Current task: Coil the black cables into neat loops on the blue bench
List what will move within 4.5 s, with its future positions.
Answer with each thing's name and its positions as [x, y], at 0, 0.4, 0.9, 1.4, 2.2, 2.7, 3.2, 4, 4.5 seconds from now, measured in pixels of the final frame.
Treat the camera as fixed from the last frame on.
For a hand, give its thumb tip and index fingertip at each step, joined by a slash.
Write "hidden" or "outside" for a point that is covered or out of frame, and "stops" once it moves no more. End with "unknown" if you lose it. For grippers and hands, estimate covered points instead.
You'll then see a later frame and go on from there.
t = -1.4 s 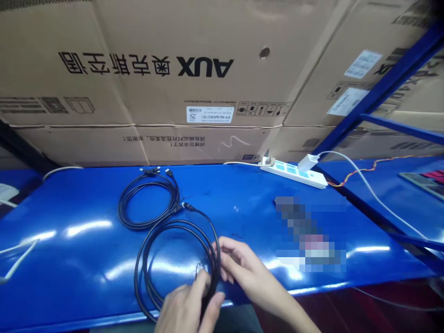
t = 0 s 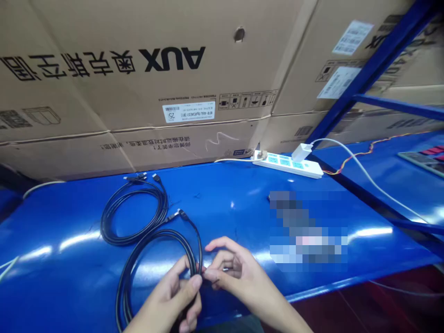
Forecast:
thin black twist tie: [207, 270] [210, 269] [213, 264] [204, 276] [202, 282] [204, 282] [202, 277] [200, 281] [200, 283]
left hand: [203, 273]/[208, 264] [210, 270]/[208, 257] [202, 265]/[208, 261] [204, 272]/[207, 262] [206, 276]/[205, 263] [205, 281]/[202, 272] [203, 282]/[203, 266] [201, 278]/[201, 262] [201, 282]/[201, 263]
right hand: [200, 274]/[204, 253] [210, 249]/[209, 242] [205, 276]/[212, 243] [215, 274]/[203, 279] [194, 293]/[202, 297] [199, 293]/[200, 295] [201, 287]/[198, 276] [206, 284]/[202, 283] [214, 289]/[205, 294]

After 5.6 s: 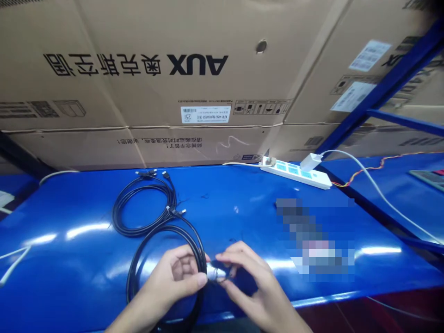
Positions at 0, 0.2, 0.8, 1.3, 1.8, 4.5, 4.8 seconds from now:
thin black twist tie: [218, 272] [215, 272] [216, 281] [214, 281] [213, 282] [116, 277] [118, 275]
left hand: [210, 277]/[210, 261] [211, 277]/[210, 259] [210, 277]/[208, 260] [209, 272]/[207, 259] [213, 278]/[209, 267] [195, 279]/[201, 271] [199, 272]/[210, 252]
right hand: [223, 275]/[215, 260] [225, 274]/[218, 254] [223, 295]/[215, 288] [218, 298]/[214, 288] [212, 294]/[209, 298] [205, 265]/[201, 281] [203, 268]/[194, 281]

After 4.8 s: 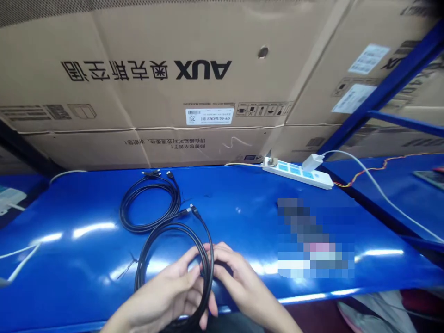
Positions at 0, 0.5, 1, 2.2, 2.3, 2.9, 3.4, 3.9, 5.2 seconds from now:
thin black twist tie: hidden hidden hidden [216, 273] [216, 274] [211, 265] [197, 272] hidden [213, 264]
left hand: [204, 265]/[214, 249] [206, 269]/[215, 247] [208, 264]/[210, 274] [207, 264]/[200, 264] [204, 260]/[200, 263] [207, 273]/[200, 240] [215, 303]/[217, 249] [201, 280]/[220, 264] [206, 267]/[220, 251]
right hand: [208, 262]/[199, 275] [208, 262]/[203, 270] [210, 257]/[208, 249] [210, 262]/[208, 265] [209, 264]/[211, 269] [196, 264]/[214, 264] [191, 266]/[213, 260] [200, 278]/[204, 267] [212, 261]/[209, 260]

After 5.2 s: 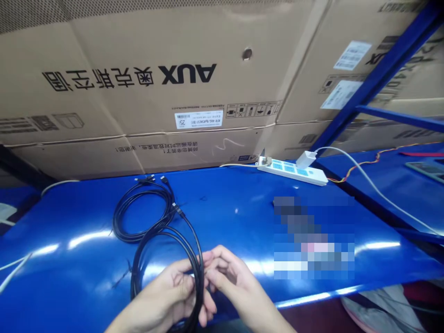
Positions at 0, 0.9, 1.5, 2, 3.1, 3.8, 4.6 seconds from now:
thin black twist tie: [123, 275] [122, 274] [118, 279] [114, 284] [117, 278] stops
left hand: [198, 276]/[215, 257] [204, 271]/[210, 278] [206, 266]/[199, 279] [206, 271]/[202, 281] [210, 274]/[201, 284] [212, 274]/[202, 277] [211, 274]/[202, 275]
right hand: [204, 269]/[203, 268] [210, 276]/[211, 265] [210, 265]/[214, 263] [208, 275]/[208, 268] [201, 288]/[207, 288] [215, 283]/[208, 285] [204, 279]/[208, 286]

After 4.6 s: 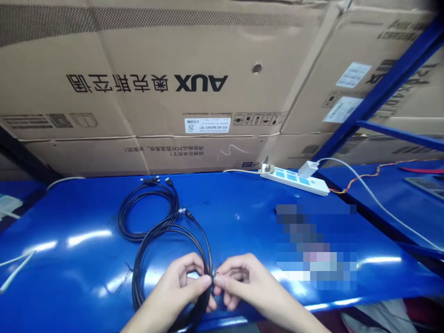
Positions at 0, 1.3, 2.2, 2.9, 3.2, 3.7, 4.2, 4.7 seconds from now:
coiled black cable: [172, 277] [173, 278] [198, 274] [224, 204] stops
coiled black cable: [148, 211] [148, 211] [148, 211] [148, 211] [148, 211] [141, 220] [185, 282] [194, 277]
thin black twist tie: [125, 276] [121, 281] [144, 278] [185, 206] [185, 206] hidden hidden hidden
left hand: [217, 276]/[206, 278] [216, 277]/[205, 279] [181, 318]/[184, 317] [108, 264]/[117, 252] [121, 213]/[122, 212] [109, 209]/[111, 207] unknown
right hand: [210, 281]/[212, 290] [209, 287]/[212, 296] [231, 311]/[217, 286] [236, 222]/[228, 221] [200, 228]/[191, 224] [147, 242]/[141, 240] [208, 327]/[200, 324] [225, 312]/[220, 273]

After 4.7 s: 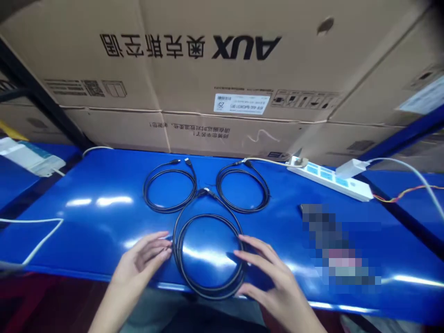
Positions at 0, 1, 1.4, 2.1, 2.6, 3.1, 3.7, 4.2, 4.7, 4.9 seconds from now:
coiled black cable: [209, 252] [197, 246] [197, 246] [196, 247] [195, 248] [195, 246] [197, 247] [186, 248] [174, 249] [179, 249]
thin black twist tie: hidden [239, 252] [237, 260] [237, 259] [228, 270] [232, 267] [259, 250] [272, 222] stops
left hand: [172, 251]/[169, 235] [145, 234]/[150, 225] [229, 281]/[229, 250] [218, 269]/[225, 268] [221, 276]/[224, 284] [216, 264]/[218, 278] [213, 258]/[220, 266] unknown
right hand: [235, 287]/[234, 253] [242, 257]/[238, 248] [237, 261]/[233, 258] [239, 263]/[234, 260] [228, 280]/[226, 275] [232, 261]/[232, 272] [263, 245]/[262, 259] [293, 238]/[280, 226] [264, 241]/[253, 227] [262, 243]/[250, 229]

